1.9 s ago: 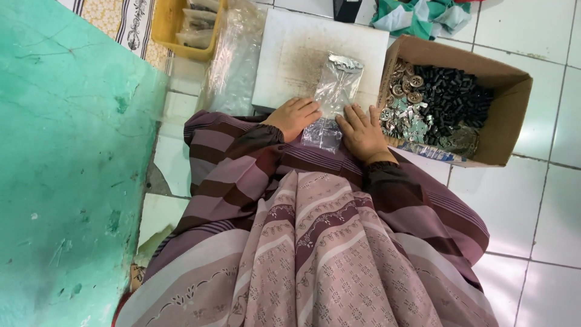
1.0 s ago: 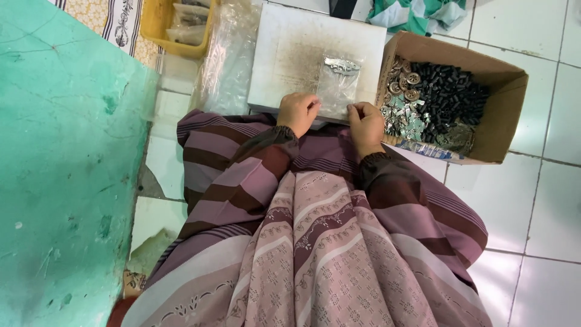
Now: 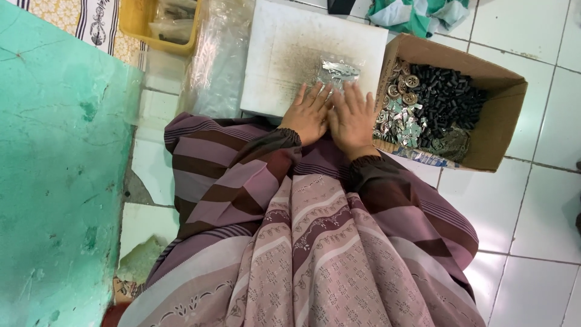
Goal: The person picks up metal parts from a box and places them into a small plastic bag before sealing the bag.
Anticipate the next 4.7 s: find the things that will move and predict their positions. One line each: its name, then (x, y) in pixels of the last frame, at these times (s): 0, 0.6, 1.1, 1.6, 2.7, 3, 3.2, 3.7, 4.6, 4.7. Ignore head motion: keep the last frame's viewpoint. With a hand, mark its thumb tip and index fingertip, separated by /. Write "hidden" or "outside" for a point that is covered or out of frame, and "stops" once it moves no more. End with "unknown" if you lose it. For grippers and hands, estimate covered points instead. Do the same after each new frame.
small clear plastic bag of metal parts: (337, 85) (337, 87) (336, 87) (334, 89) (334, 99) stops
left hand: (327, 119)/(333, 96) (323, 119)/(331, 92) (321, 121)/(324, 109) (323, 117)/(322, 110) (320, 119)/(319, 117) (322, 115)/(321, 111) (324, 121)/(325, 108) (324, 115)/(327, 111) (325, 111)/(317, 116) (322, 110)/(315, 119)
right hand: (329, 108)/(333, 88) (315, 122)/(338, 88) (318, 124)/(338, 87) (334, 125)/(333, 112) (344, 125)/(346, 115) (343, 121)/(346, 112) (345, 120)/(348, 112) (348, 124)/(348, 111) (345, 117)/(353, 111) (345, 117)/(354, 112)

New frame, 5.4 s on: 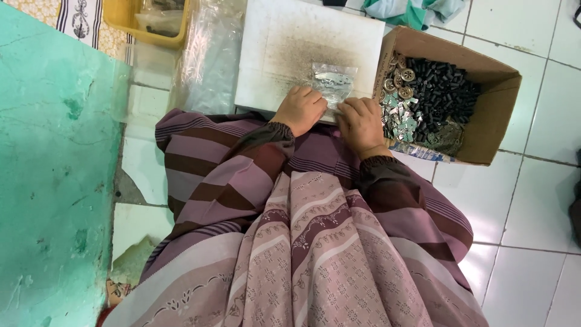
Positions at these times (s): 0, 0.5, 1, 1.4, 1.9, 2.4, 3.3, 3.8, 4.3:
small clear plastic bag of metal parts: (331, 89) (334, 103) (334, 107) (333, 105) (333, 103) (335, 101) (333, 102) (332, 102) (337, 108)
left hand: (329, 102)/(318, 105) (327, 113)/(321, 113) (324, 106)/(323, 99) (336, 118)/(342, 103) (324, 129)/(336, 106) (319, 133)/(337, 106) (316, 135)/(338, 107) (315, 132)/(337, 107) (322, 140)/(338, 107)
right hand: (337, 115)/(337, 105) (348, 120)/(346, 116) (345, 111)/(349, 108) (344, 110)/(351, 106) (326, 131)/(337, 105) (321, 137)/(342, 104) (322, 137)/(343, 104) (321, 138)/(342, 105) (360, 93)/(365, 83)

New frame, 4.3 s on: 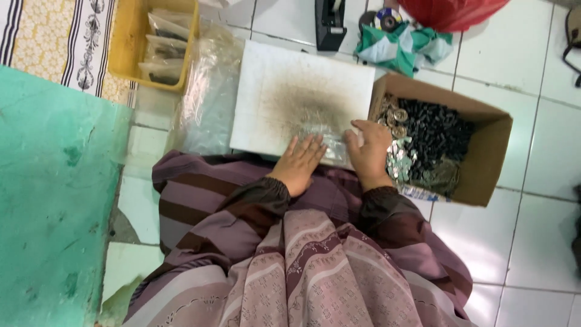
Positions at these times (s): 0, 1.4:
small clear plastic bag of metal parts: (325, 145) (336, 140)
left hand: (310, 176)/(325, 144) (322, 187)/(334, 147)
right hand: (346, 131)/(351, 122) (357, 27)/(356, 25)

